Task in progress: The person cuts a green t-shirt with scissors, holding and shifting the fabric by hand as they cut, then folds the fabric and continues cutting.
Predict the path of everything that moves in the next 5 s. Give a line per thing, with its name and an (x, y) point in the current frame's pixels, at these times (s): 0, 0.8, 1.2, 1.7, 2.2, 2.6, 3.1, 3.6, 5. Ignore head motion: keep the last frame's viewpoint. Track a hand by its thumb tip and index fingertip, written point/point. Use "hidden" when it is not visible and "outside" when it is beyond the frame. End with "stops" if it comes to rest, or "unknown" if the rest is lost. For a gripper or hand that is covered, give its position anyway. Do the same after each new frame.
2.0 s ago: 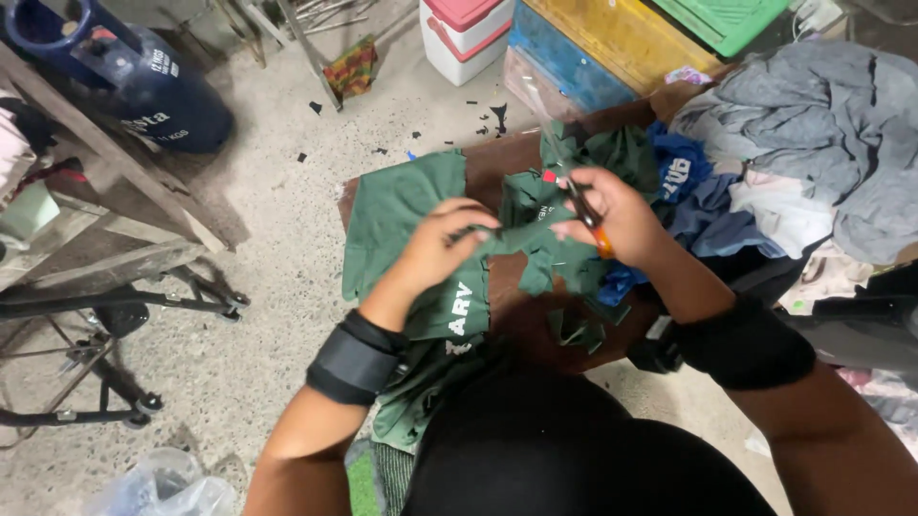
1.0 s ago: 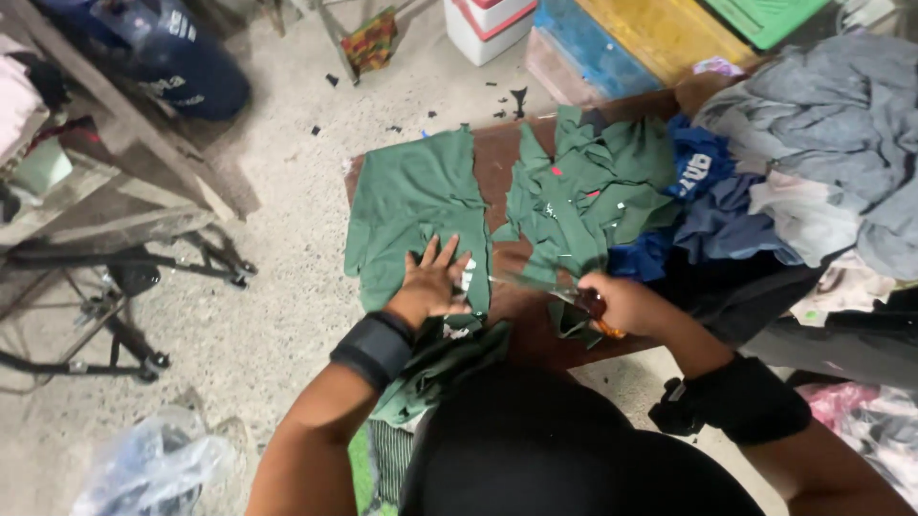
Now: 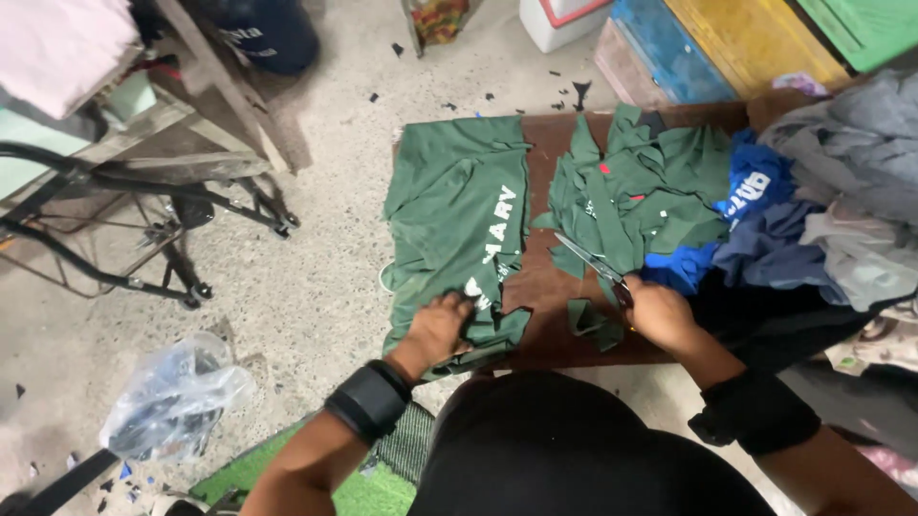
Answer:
green t-shirt with white lettering: (456, 236) (468, 246) (472, 242) (483, 215) (472, 60) (477, 206) (481, 213) (529, 111) (482, 217)
orange-handled scissors: (608, 274) (588, 242) stops
left hand: (470, 346)/(474, 303) (475, 375)/(488, 329) (464, 354)/(474, 333) (442, 278)/(446, 259) (397, 147)/(409, 107) (415, 289)/(440, 267) (412, 281)/(428, 273) (375, 87)/(386, 69) (513, 338)/(513, 334)
right hand: (628, 306)/(629, 289) (546, 299)/(540, 279) (560, 300)/(549, 288) (564, 239)/(555, 227) (580, 126)/(559, 104) (555, 281)/(558, 276) (556, 300)/(565, 299) (609, 112)/(588, 112) (591, 331)/(600, 323)

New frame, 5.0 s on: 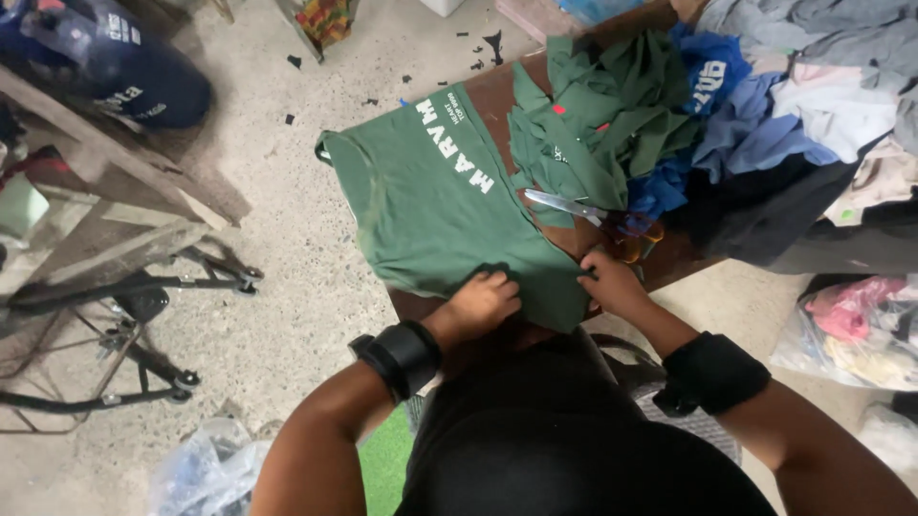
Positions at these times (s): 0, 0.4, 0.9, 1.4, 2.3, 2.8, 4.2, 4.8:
green t-shirt with white lettering: (438, 208) (446, 218) (450, 225) (431, 205) (429, 196) (433, 198) (421, 192) (406, 165)
orange-handled scissors: (597, 216) (597, 216) (597, 216) (597, 216) (593, 229) (593, 236) (560, 251) (476, 206)
left hand: (508, 314)/(507, 311) (470, 292)/(471, 287) (464, 298)/(436, 301) (417, 236)/(392, 231) (495, 298)/(493, 272) (485, 275)/(490, 258) (466, 251)/(468, 233) (486, 239)/(480, 214)
right hand: (579, 281)/(585, 270) (581, 291)/(585, 282) (525, 279)/(507, 258) (500, 261)/(464, 219) (625, 260)/(627, 243) (606, 282)/(608, 254) (575, 289)/(563, 256) (487, 237)/(473, 207)

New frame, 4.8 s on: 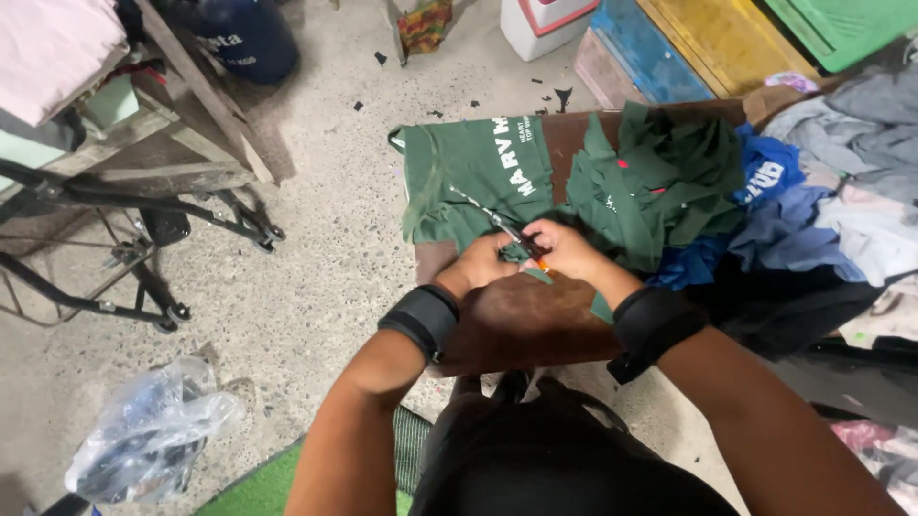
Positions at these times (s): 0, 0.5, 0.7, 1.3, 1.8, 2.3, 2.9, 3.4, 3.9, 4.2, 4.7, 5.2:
green t-shirt with white lettering: (473, 179) (478, 194) (484, 220) (490, 202) (487, 193) (484, 200) (481, 186) (485, 189) (483, 190) (478, 190) stops
orange-handled scissors: (516, 236) (559, 249) (579, 288) (575, 309) (574, 320) (584, 328) (583, 335) (581, 331) (582, 326) (573, 324) stops
left hand: (526, 269)/(526, 244) (508, 280)/(515, 260) (507, 322)/(509, 304) (521, 261)/(535, 211) (519, 309)/(532, 252) (524, 315)/(535, 277) (572, 252)/(568, 248) (564, 263)/(575, 258) (565, 262)/(572, 258) (561, 259)/(568, 257) (540, 276)/(559, 252) (533, 282)/(561, 254)
right hand: (525, 267)/(520, 236) (566, 274)/(556, 240) (585, 318)/(580, 296) (580, 333)/(578, 318) (584, 349)/(584, 328) (590, 355)/(592, 343) (596, 367)/(599, 352) (593, 365)/(595, 346) (590, 361)/(595, 342) (581, 352)/(586, 330) (581, 355)/(582, 342) (567, 345)/(569, 331)

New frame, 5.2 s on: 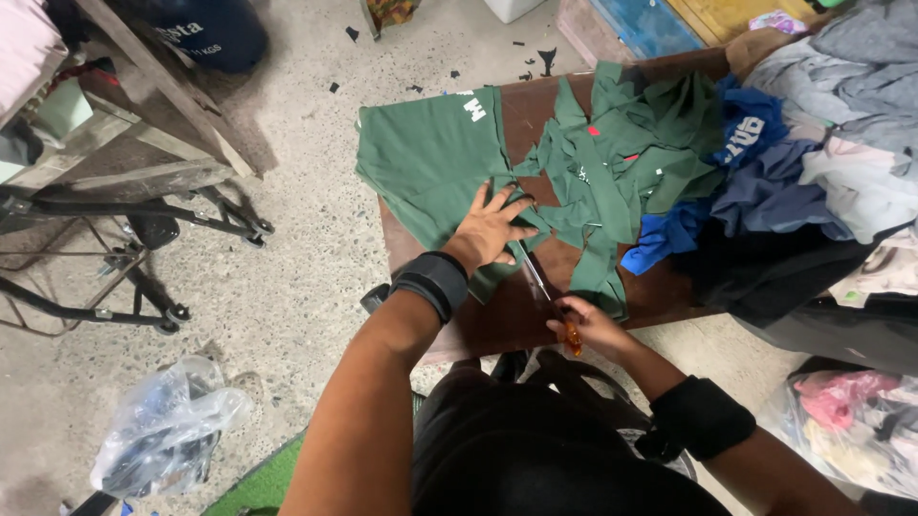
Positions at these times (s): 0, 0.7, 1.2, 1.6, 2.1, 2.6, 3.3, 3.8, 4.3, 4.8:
orange-handled scissors: (552, 300) (547, 293) (539, 285) (528, 272) (523, 262) (523, 261) (530, 269) (509, 248) (509, 246) (506, 238)
left hand: (508, 264)/(535, 233) (506, 267)/(534, 236) (503, 266)/(534, 238) (504, 266)/(535, 237) (506, 264)/(533, 223) (499, 285)/(503, 249) (514, 294)/(507, 250) (515, 288)/(509, 250) (509, 277)/(510, 265) (502, 266)/(498, 271)
right hand: (548, 324)/(550, 310) (540, 313)/(544, 300) (527, 299)/(534, 288) (517, 283)/(526, 277) (510, 278)/(521, 271) (513, 283)/(522, 284) (525, 284)/(535, 289) (498, 266)/(510, 267) (496, 259)/(508, 252) (494, 247)/(505, 248)

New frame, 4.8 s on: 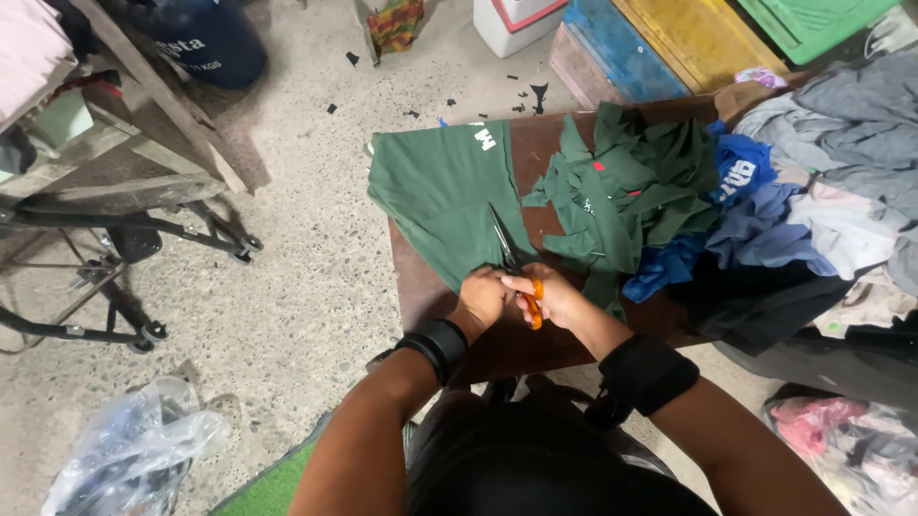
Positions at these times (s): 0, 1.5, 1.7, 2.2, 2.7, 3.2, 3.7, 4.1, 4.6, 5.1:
green t-shirt with white lettering: (449, 201) (463, 233) (464, 234) (454, 235) (453, 224) (456, 219) (455, 225) (457, 229) (455, 243) (454, 241)
orange-handled scissors: (515, 268) (529, 315) (526, 305) (525, 305) (519, 290) (514, 279) (513, 272) (513, 271) (514, 286) (520, 289)
left hand: (507, 295)/(503, 300) (540, 368)/(538, 362) (538, 368)/(531, 359) (531, 359)/(528, 337) (519, 340)/(514, 327) (521, 341)/(519, 319) (520, 355)/(517, 333) (521, 366)/(539, 331) (527, 389)/(544, 356) (525, 383)/(535, 350)
right hand: (505, 277)/(513, 278) (518, 320)/(529, 321) (515, 313)/(525, 322) (518, 318)/(527, 309) (506, 305)/(517, 300) (502, 291)/(514, 289) (498, 279)/(510, 287) (499, 281)/(512, 288) (499, 294)/(514, 291) (502, 296)/(518, 304)

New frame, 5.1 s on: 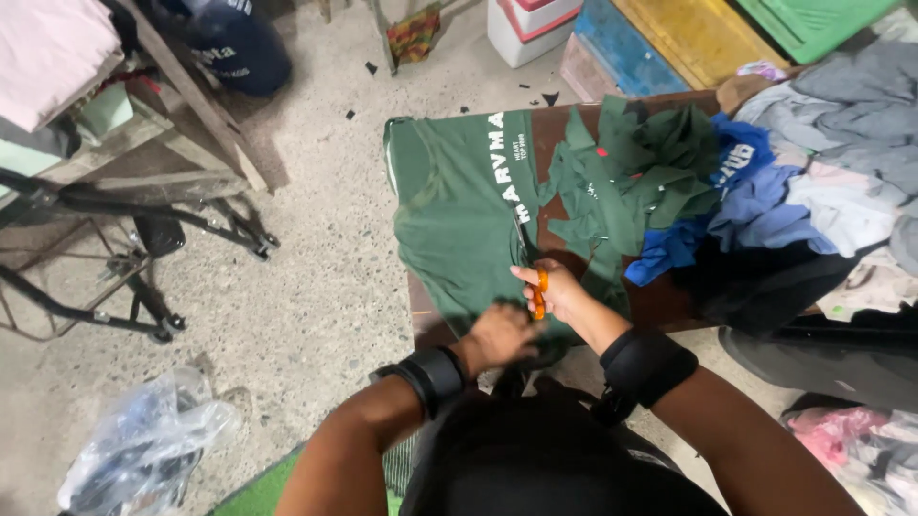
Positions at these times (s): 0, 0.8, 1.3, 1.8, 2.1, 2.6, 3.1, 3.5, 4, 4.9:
orange-handled scissors: (529, 261) (525, 259) (526, 252) (528, 252) (528, 248) (527, 240) (519, 243) (525, 233) (524, 225) (526, 204)
left hand: (534, 356)/(543, 324) (521, 310)/(514, 284) (528, 328)/(513, 300) (529, 337)/(518, 307) (530, 344)/(530, 311) (529, 339)/(542, 301) (513, 288)/(506, 256) (522, 291)/(519, 261) (525, 304)/(518, 281) (528, 307)/(544, 266)
right hand: (512, 267)/(528, 276) (508, 262)/(521, 266) (507, 254)/(521, 263) (511, 259)/(525, 256) (508, 251)/(523, 262) (510, 242)/(522, 250) (503, 244)/(515, 249) (512, 239)/(523, 248) (512, 225)/(521, 236) (509, 199)/(520, 203)

